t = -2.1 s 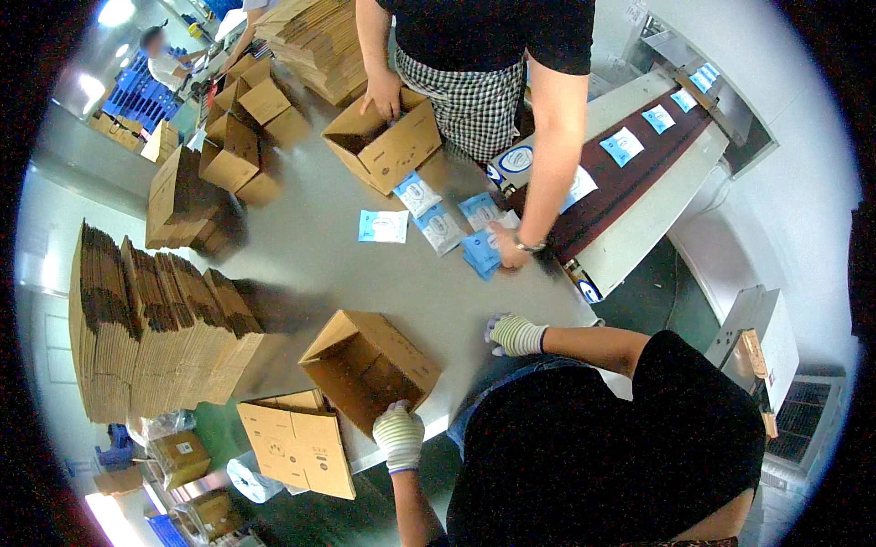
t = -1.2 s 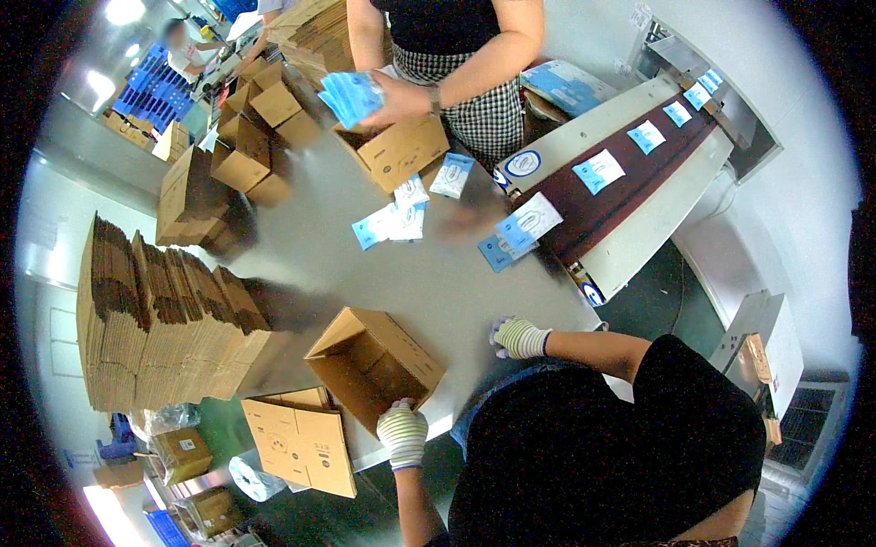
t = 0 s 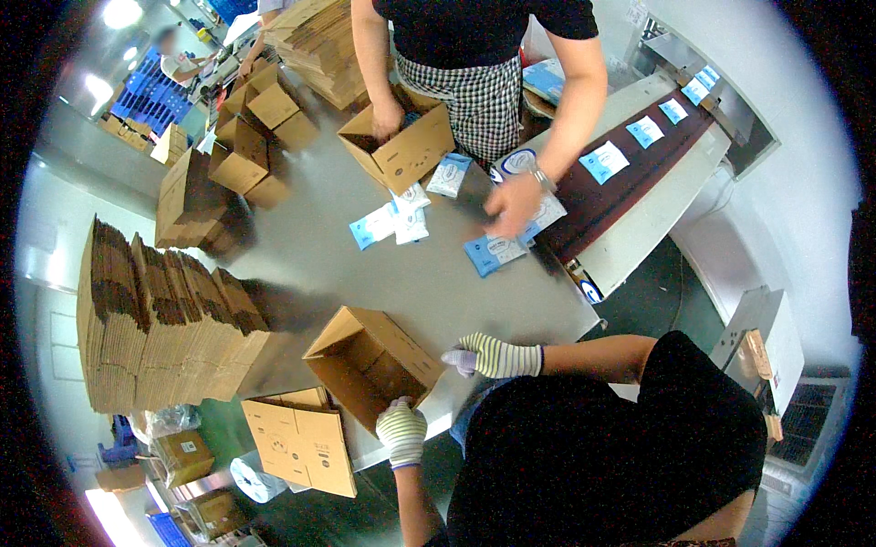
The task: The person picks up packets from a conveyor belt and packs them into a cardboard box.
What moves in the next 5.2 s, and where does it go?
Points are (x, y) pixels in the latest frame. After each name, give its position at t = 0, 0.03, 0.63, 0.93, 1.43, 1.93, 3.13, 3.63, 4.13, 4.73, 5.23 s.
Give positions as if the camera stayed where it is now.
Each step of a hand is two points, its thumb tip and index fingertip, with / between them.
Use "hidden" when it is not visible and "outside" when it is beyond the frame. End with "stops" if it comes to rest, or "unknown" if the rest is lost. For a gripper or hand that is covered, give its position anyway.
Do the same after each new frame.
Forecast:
bunch of blue and white packets: hidden hidden hidden hidden hidden (499, 242) (502, 250) (506, 311) (375, 392) (398, 383) (400, 379)
left hand: (413, 412)/(407, 405) (412, 412)/(407, 405) (409, 414)/(405, 406) (408, 411)/(404, 404) (406, 413)/(402, 406) (406, 413)/(403, 406) (408, 413)/(403, 405) (409, 407)/(404, 401) (438, 406)/(433, 409) (441, 405)/(431, 398) (434, 407)/(424, 402)
right hand: (444, 358)/(460, 372) (443, 360)/(460, 375) (453, 415)/(439, 402) (439, 416)/(458, 400) (439, 419)/(430, 405) (431, 390)/(437, 395) (499, 233)/(488, 224) (509, 320)/(503, 300) (389, 393)/(372, 386) (434, 412)/(413, 404) (485, 317)/(484, 298)

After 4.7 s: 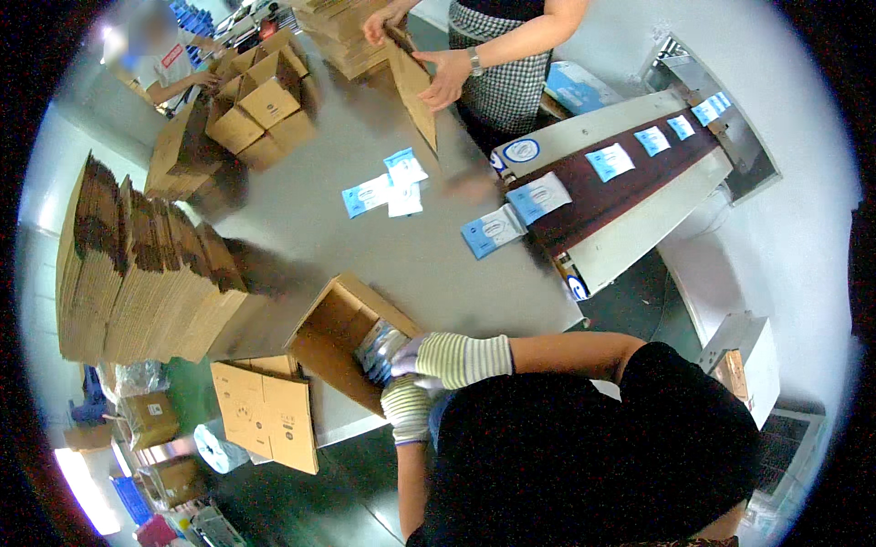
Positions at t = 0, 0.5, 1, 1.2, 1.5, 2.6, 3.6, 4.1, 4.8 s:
open cardboard box: (353, 342) (360, 339) (362, 339) (361, 340) (361, 336) (364, 327) (365, 334) (360, 336) (354, 332)
bunch of blue and white packets: (493, 231) (493, 231) (493, 231) (493, 231) (495, 232) (361, 318) (362, 327) stops
bunch of blue and white packets: hidden hidden hidden hidden hidden (494, 231) (494, 231) (494, 231) (482, 283)
left hand: (423, 379)/(413, 372) (415, 381)/(406, 375) (421, 382)/(406, 373) (421, 383)/(406, 374) (417, 381)/(408, 370) (432, 369)/(418, 354) (423, 377)/(409, 364) stops
right hand: (420, 383)/(400, 372) (477, 294)/(477, 275) (497, 208)/(493, 198) (507, 211)/(506, 207) (500, 229)/(504, 222) (366, 343)/(346, 329) (524, 255)/(522, 242) (519, 208)/(512, 197) (502, 296)/(491, 271)

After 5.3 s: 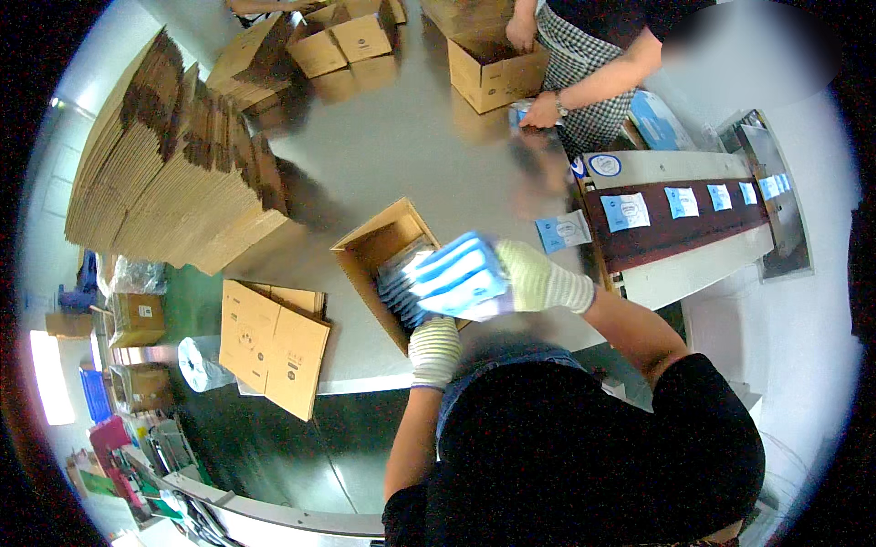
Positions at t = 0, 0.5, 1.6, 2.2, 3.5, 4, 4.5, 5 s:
bunch of blue and white packets: (463, 276) (396, 302) hidden hidden hidden hidden hidden hidden
round metal stool: hidden hidden (597, 417) (586, 423) (582, 443) (573, 416) (580, 399) (596, 386)
left hand: (448, 332)/(444, 331) (427, 350)/(420, 336) (360, 378)/(356, 357) (382, 380)/(377, 354) (412, 374)/(411, 355) (411, 374)/(412, 356) (409, 375)/(411, 356) (404, 368)/(398, 350)
right hand: (475, 318)/(454, 268) (416, 330)/(407, 305) (505, 389)/(506, 385) (533, 408)/(534, 410) (543, 432)/(545, 432) (575, 340)/(567, 335) (583, 373)/(597, 353) (604, 372)/(613, 348)

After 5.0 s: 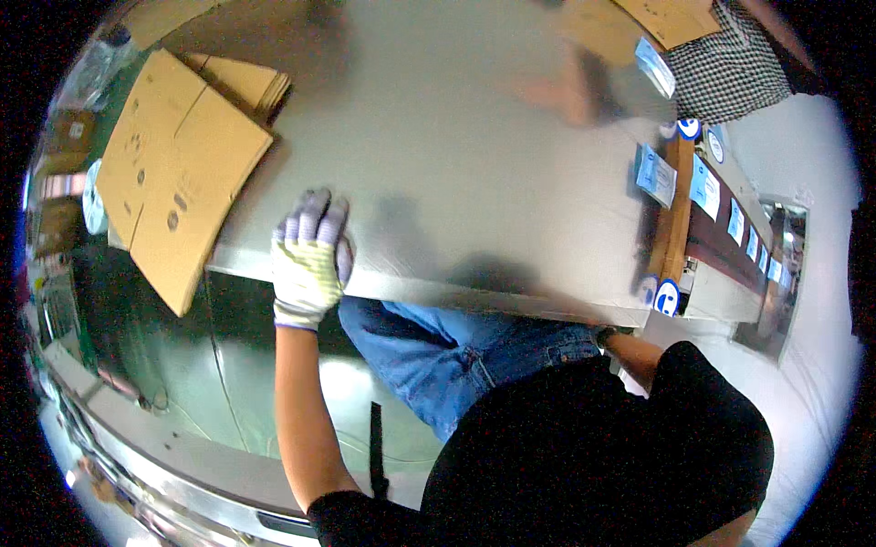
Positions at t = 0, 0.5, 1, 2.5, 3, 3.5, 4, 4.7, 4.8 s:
round metal stool: (561, 352) (577, 343) hidden hidden hidden hidden hidden hidden hidden
brown printed cardboard box: (178, 171) (178, 171) (178, 171) (178, 171) (178, 171) (178, 171) (178, 171) (90, 183) (140, 24)
left hand: (341, 236)/(344, 201) (352, 245)/(362, 205) (359, 253)/(367, 210) (357, 395)/(356, 390) (424, 439)/(422, 414) (402, 405)/(395, 388) (297, 272)/(288, 239) (138, 191)/(131, 145) unknown
right hand: (568, 337)/(583, 314) (578, 373)/(584, 352) (531, 345)/(536, 324) (531, 323)/(523, 310) (568, 332)/(567, 324) (522, 357)/(530, 345) (496, 359)/(492, 340) (517, 254)/(512, 224) (563, 187)/(581, 122)

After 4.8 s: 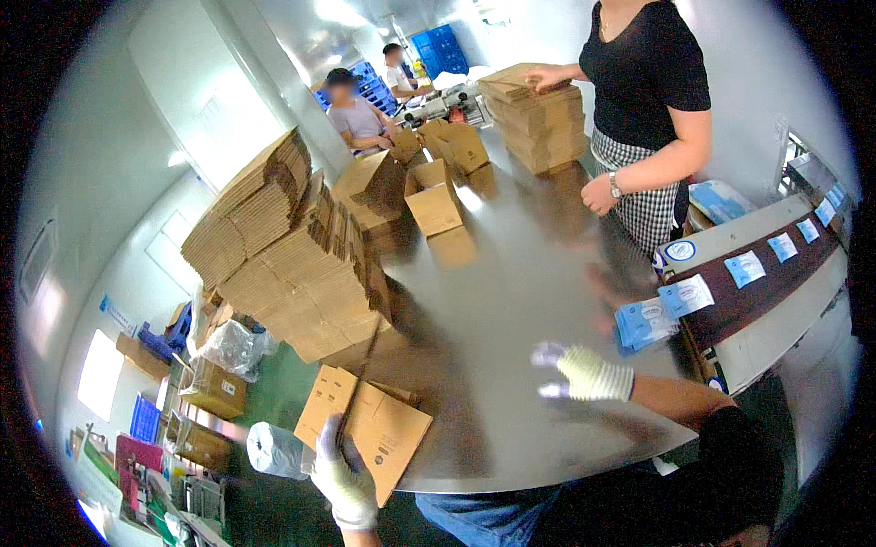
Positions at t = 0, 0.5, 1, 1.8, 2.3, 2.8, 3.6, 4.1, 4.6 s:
brown printed cardboard box: (359, 387) (452, 416) (483, 387) (510, 378) (472, 373) (459, 377) (452, 381) (465, 388) (461, 376)
bunch of blue and white packets: (646, 324) (646, 324) (646, 324) (646, 324) (639, 329) (568, 364) (538, 359) (474, 409) (496, 409)
bunch of blue and white packets: hidden hidden hidden hidden hidden (635, 327) (635, 327) (635, 327) (655, 327)
left hand: (352, 443)/(339, 426) (399, 448)/(385, 432) (478, 417)/(470, 400) (428, 443)/(399, 424) (485, 439)/(477, 432) (490, 439)/(479, 433) (486, 441)/(481, 435) (517, 445)/(514, 436) (497, 437)/(493, 422)
right hand: (542, 399)/(538, 365) (536, 376)/(523, 353) (525, 386)/(511, 375) (540, 417)/(537, 387) (656, 314)/(645, 299) (580, 375)/(576, 349) (545, 371)/(547, 329) (476, 417)/(457, 397) (671, 318)/(663, 311)

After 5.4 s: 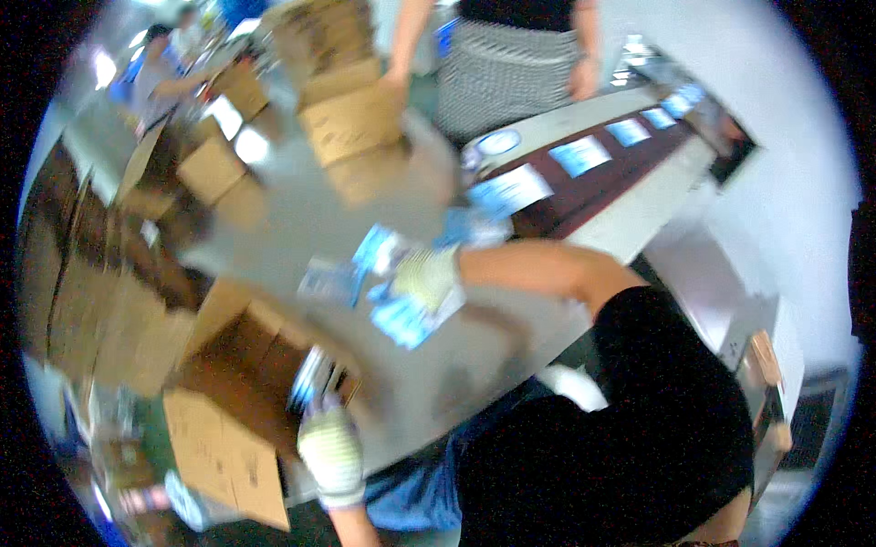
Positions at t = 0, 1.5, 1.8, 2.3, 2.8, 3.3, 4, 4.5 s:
brown printed cardboard box: (263, 364) (305, 351) (313, 344) (315, 361) (339, 392) (308, 360) (123, 117) (123, 117)
bunch of blue and white packets: (411, 308) (324, 351) (324, 351) (324, 351) (324, 351) hidden hidden hidden
bunch of blue and white packets: (476, 226) (476, 226) (515, 238) (510, 379) (261, 361) (316, 335) hidden hidden
flattened cardboard box: (226, 455) (226, 455) (226, 455) (226, 455) (226, 455) (219, 500) (243, 509) (391, 451)
left hand: (342, 417)/(331, 403) (412, 418)/(390, 403) (424, 419)/(406, 402) (428, 418)/(407, 403) (456, 416)/(439, 401) (316, 499)/(271, 491) outside outside
right hand: (394, 267)/(388, 271) (531, 169)/(511, 157) (549, 219)/(539, 201) (545, 355)/(507, 336) (290, 355)/(273, 318) (414, 422)/(392, 409) (324, 234)/(302, 193) (377, 232)/(358, 146)

